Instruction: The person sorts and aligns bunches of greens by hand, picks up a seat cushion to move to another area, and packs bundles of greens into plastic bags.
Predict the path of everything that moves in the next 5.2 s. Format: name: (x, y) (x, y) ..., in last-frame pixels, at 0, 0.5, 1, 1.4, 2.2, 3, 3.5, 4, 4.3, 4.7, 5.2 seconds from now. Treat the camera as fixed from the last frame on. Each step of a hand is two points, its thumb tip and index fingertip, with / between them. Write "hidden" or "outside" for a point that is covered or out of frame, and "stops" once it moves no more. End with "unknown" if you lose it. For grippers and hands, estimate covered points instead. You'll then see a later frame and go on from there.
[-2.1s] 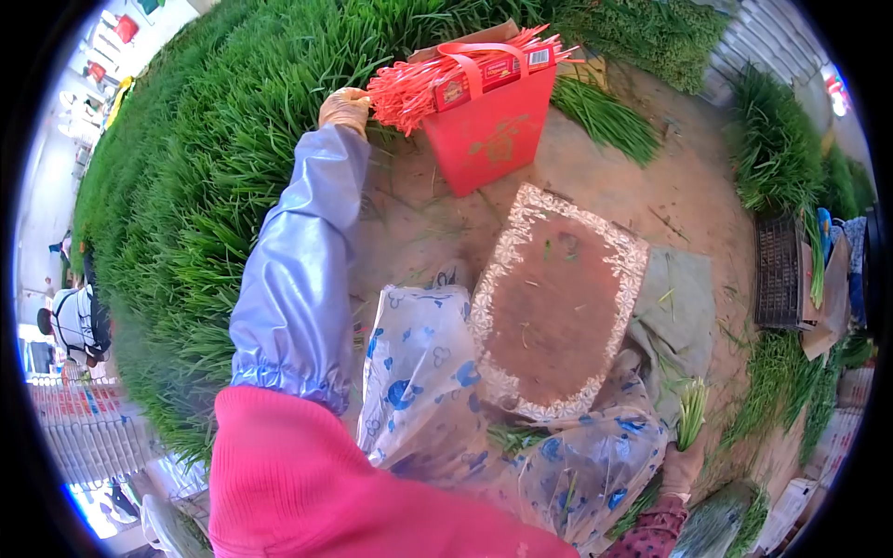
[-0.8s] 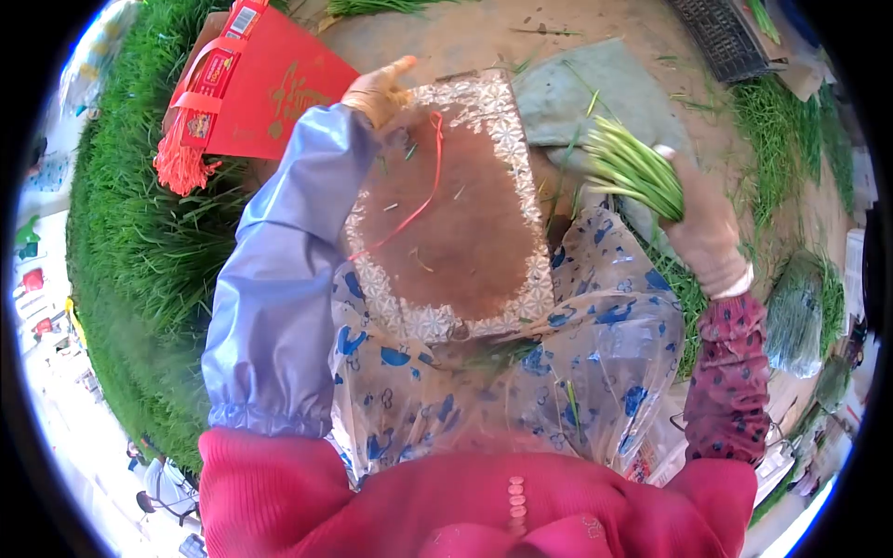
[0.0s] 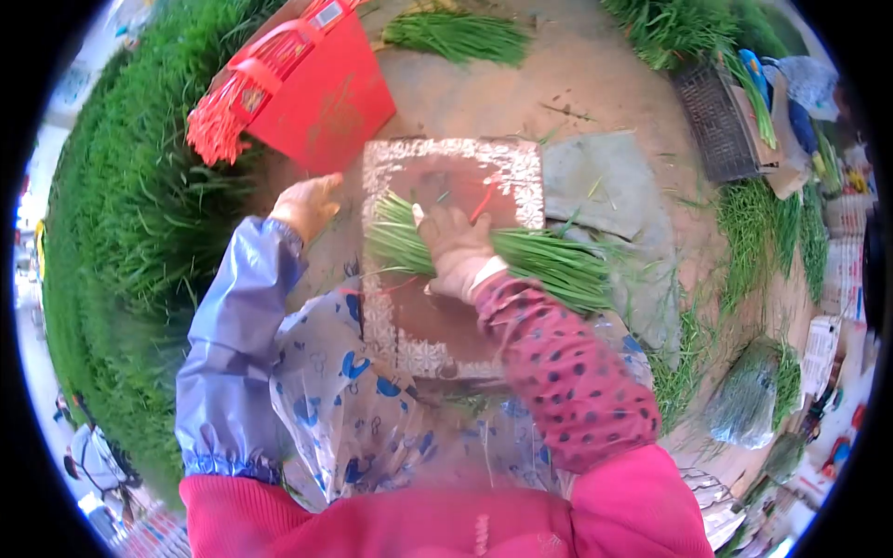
bunch of green chives: (455, 36) (455, 36) (455, 36) (455, 36) (450, 43) (453, 78) (487, 51) (602, 94) (780, 178) (821, 454) (803, 469)
left hand: (330, 207)/(334, 177) (445, 114)/(449, 95) (425, 129)/(436, 98) (429, 135)/(439, 94) (431, 112)/(439, 101) (443, 89)/(437, 100) (493, 71)/(492, 64) (568, 78)/(564, 56) (714, 126)/(690, 73) (724, 441)/(764, 346) (732, 328)/(740, 342)
right hand: (434, 284)/(429, 223) (520, 104)/(530, 68) (493, 98)/(496, 70) (478, 66)/(488, 36) (478, 92)/(478, 87) (430, 81)/(451, 71) (483, 65)/(489, 60) (565, 52)/(562, 30) (703, 84)/(700, 37) (828, 299)/(840, 277) (746, 452)/(764, 440)

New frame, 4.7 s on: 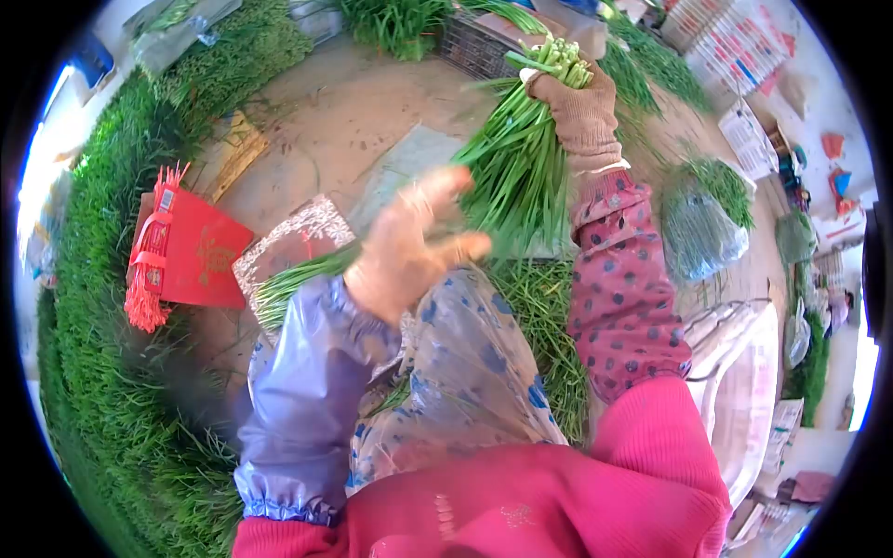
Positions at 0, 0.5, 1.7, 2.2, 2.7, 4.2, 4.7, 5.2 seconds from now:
bunch of green chives: (527, 151) (547, 201) (454, 121) (451, 174) (489, 160) (509, 364) (470, 384) (468, 369)
left hand: (490, 260)/(461, 168) (460, 184)/(514, 185) (457, 171)/(460, 155) (451, 202)/(446, 178) (437, 170)/(428, 163) (452, 427)/(473, 394) (416, 453)/(428, 427) (426, 436)/(436, 410)
right hand: (525, 73)/(538, 46) (551, 249)/(570, 224) (455, 164)/(461, 135) (444, 184)/(454, 156) (481, 169)/(488, 168) (620, 276)/(589, 258) (649, 253)/(635, 253) (549, 320)/(548, 306)

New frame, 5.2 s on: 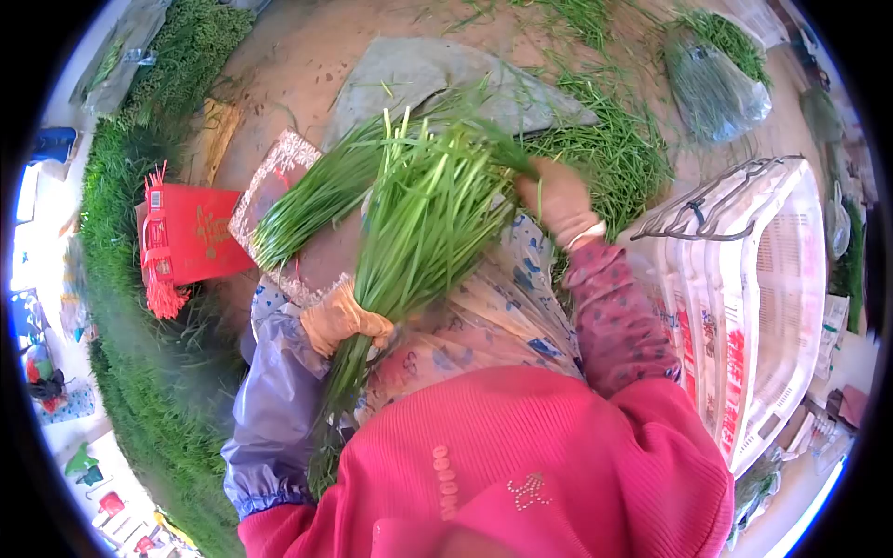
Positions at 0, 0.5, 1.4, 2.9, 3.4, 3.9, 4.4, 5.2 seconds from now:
bunch of green chives: (412, 244) (431, 240) (427, 249) (419, 275) (431, 279) (408, 247) (406, 247) (413, 237)
left hand: (387, 331)/(401, 301) (397, 317)/(411, 291) (359, 298)/(392, 239) (348, 285)/(419, 264) (365, 319)/(368, 269) (371, 332)/(369, 298) (377, 338)/(378, 307) (390, 312)/(388, 290)
right hand: (521, 178)/(521, 165) (537, 174)/(550, 124) (622, 139)/(626, 138) (453, 213)/(455, 203) (564, 167)/(550, 142) (469, 188)/(455, 176) (592, 91)/(573, 79) (518, 121)/(519, 108)

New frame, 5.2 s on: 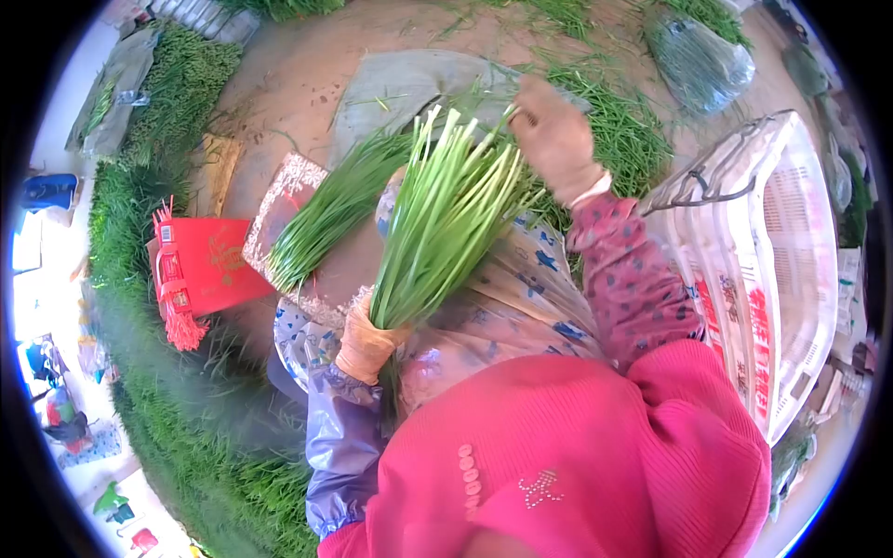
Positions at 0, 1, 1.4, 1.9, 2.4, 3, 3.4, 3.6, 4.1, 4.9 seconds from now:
bunch of green chives: (430, 237) (412, 241) (423, 243) (435, 259) (406, 264) (402, 266) (397, 259) (396, 256) (389, 256) (384, 255)
left hand: (415, 314)/(411, 292) (413, 315)/(402, 287) (420, 319)/(424, 291) (412, 362)/(415, 319) (393, 373)/(392, 345) (387, 372)/(392, 355) (383, 369)/(391, 338) (384, 368)/(391, 339) (397, 360)/(395, 350) (398, 355)/(396, 339)
right hand: (517, 111)/(515, 99) (493, 193)/(486, 139) (518, 147)/(503, 108) (564, 83)/(551, 45) (550, 33)/(540, 25) (549, 21)/(534, 15) (518, 150)/(492, 135) (528, 113)/(512, 97) (471, 189)/(466, 163) (431, 188)/(419, 140)

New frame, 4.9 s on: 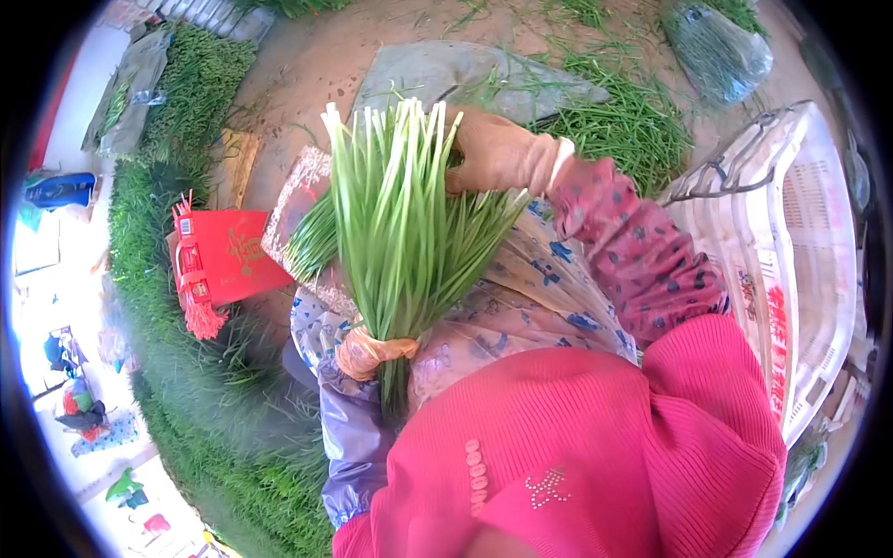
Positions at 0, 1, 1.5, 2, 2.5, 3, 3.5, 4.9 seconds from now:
bunch of green chives: (398, 244) (393, 257) (413, 264) (412, 264) (407, 265) (399, 266) (386, 265) (386, 252)
left hand: (410, 344)/(408, 328) (392, 366)/(390, 348) (397, 376)/(395, 358) (402, 372)/(395, 360) (394, 377)/(388, 361) (382, 373)/(389, 366) (368, 375)/(377, 367) (355, 357)/(345, 291)
right hand: (439, 177)/(428, 130) (466, 171)/(448, 130) (500, 127)/(468, 95) (466, 90)/(456, 82) (496, 187)/(473, 172) (466, 167)/(435, 140) (456, 103)/(445, 81) (370, 133)/(326, 157)

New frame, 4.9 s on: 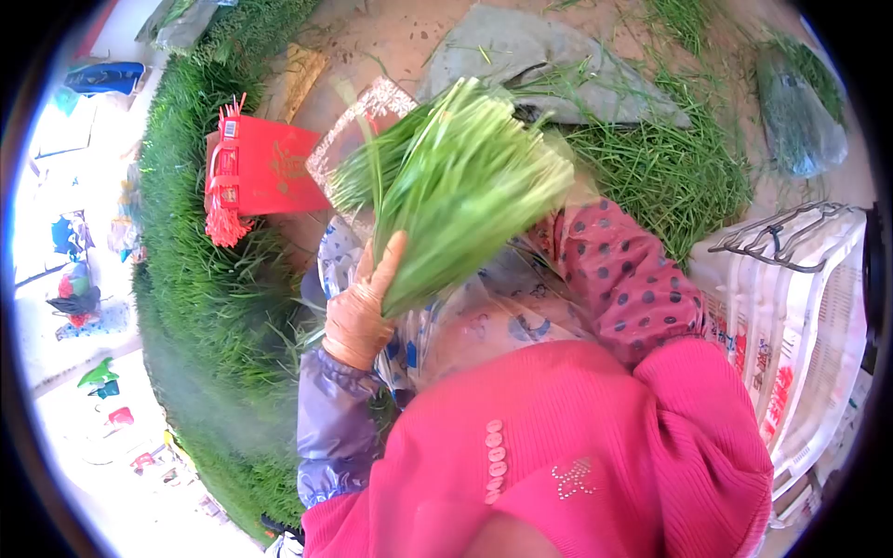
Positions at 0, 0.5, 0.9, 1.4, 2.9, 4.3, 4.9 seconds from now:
bunch of green chives: (453, 206) (468, 257) (482, 249) (509, 249) (502, 258) (488, 263) (465, 267)
left hand: (385, 305)/(400, 234) (390, 380)/(410, 326) (432, 316)/(446, 206) (469, 317)/(489, 248) (493, 310)/(477, 253) (477, 289)/(479, 256) (452, 268)/(460, 249)
right hand: (469, 80)/(417, 90) (483, 116)/(434, 147) (465, 115)/(404, 173) (602, 166)/(585, 171) (572, 123)/(535, 99) (531, 115)/(525, 106) (486, 243)/(491, 226)

